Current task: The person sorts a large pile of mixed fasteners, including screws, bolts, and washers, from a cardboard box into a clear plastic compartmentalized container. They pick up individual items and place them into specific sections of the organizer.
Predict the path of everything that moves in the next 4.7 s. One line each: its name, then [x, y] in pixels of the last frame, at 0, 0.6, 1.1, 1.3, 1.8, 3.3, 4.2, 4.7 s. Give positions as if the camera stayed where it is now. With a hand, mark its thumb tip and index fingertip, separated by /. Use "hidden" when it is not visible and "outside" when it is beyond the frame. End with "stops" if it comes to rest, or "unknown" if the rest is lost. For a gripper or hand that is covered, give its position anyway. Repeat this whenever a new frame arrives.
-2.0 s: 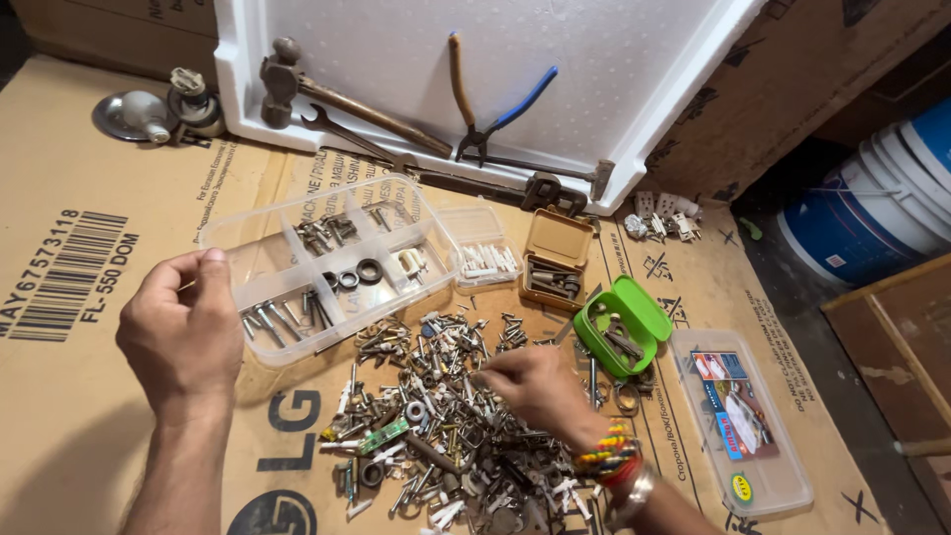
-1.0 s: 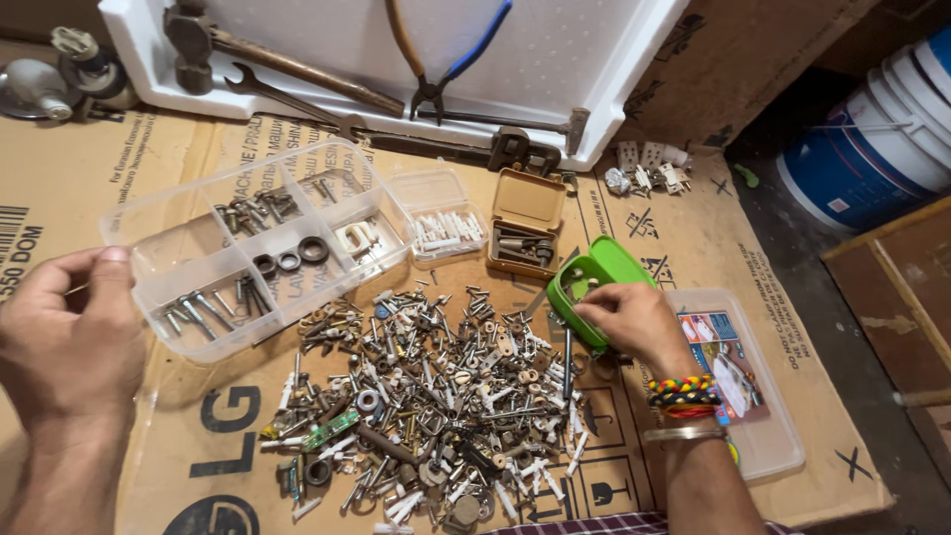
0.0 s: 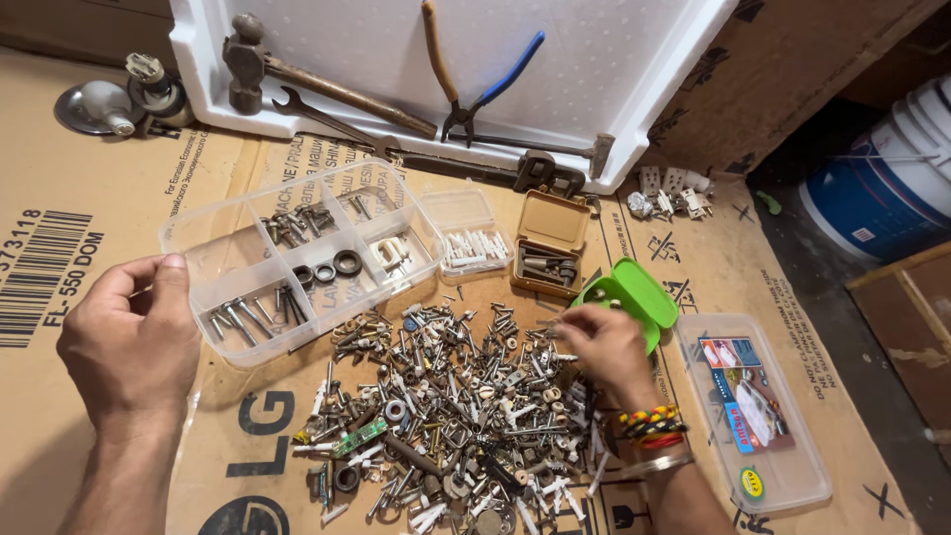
clear plastic compartment organizer: [302, 260] [302, 258] [301, 259] [298, 258] [299, 257] [288, 266] [288, 270] [280, 274]
left hand: [171, 264]/[168, 271] [184, 266]/[175, 272] [181, 266]/[173, 269] [178, 263]/[172, 262] [185, 262]/[183, 265] [191, 265]/[192, 268] stops
right hand: [560, 331]/[562, 323] [594, 310]/[596, 304] [541, 362]/[543, 357] [544, 364]/[544, 358] [550, 350]/[542, 344] [494, 353]/[490, 340] [441, 275]/[428, 264] [452, 305]/[441, 298]

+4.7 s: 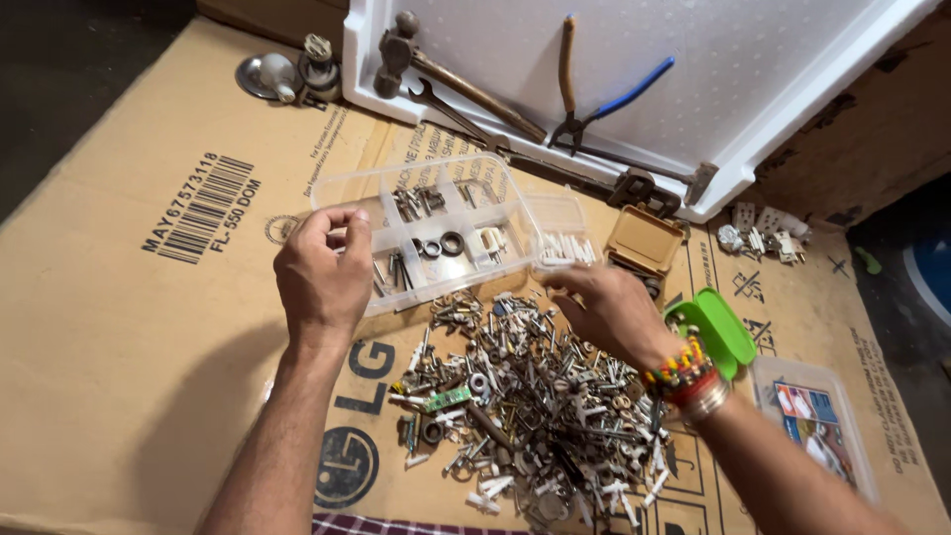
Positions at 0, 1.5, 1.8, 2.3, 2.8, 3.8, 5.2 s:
right hand: [555, 293]/[545, 285] [600, 360]/[604, 345] [600, 266]/[605, 260] [613, 284]/[612, 274] [604, 339]/[612, 332] [593, 337]/[599, 319] [511, 232]/[515, 225]

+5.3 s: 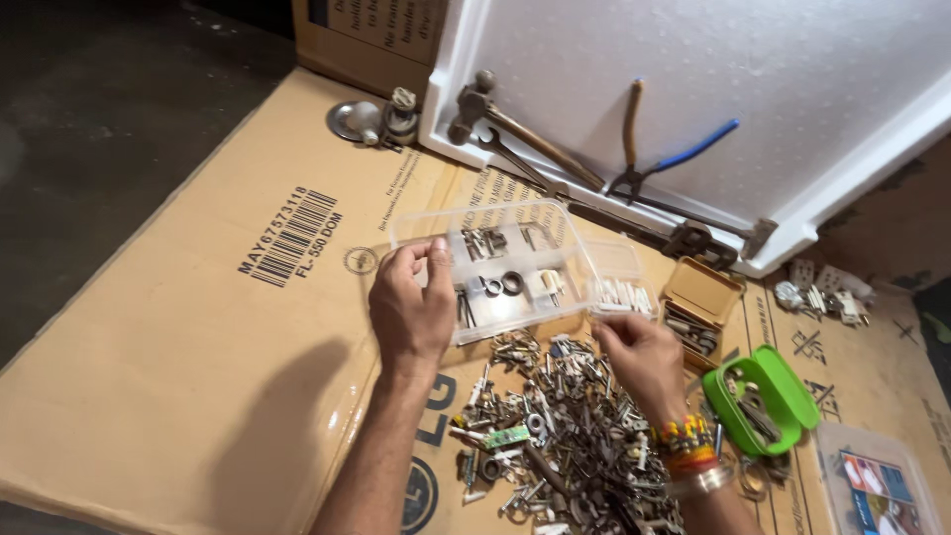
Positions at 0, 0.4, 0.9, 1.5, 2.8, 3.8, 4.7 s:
left hand: [439, 243]/[437, 253] [456, 257]/[450, 266] [445, 248]/[439, 260] [446, 246]/[442, 261] [436, 246]/[428, 255] [404, 229]/[406, 244] [415, 231]/[415, 247]
right hand: [597, 330]/[598, 323] [608, 376]/[606, 365] [560, 340]/[558, 337] [645, 293]/[646, 290] [649, 380]/[652, 377] [470, 274]/[468, 265] [468, 357]/[473, 346]

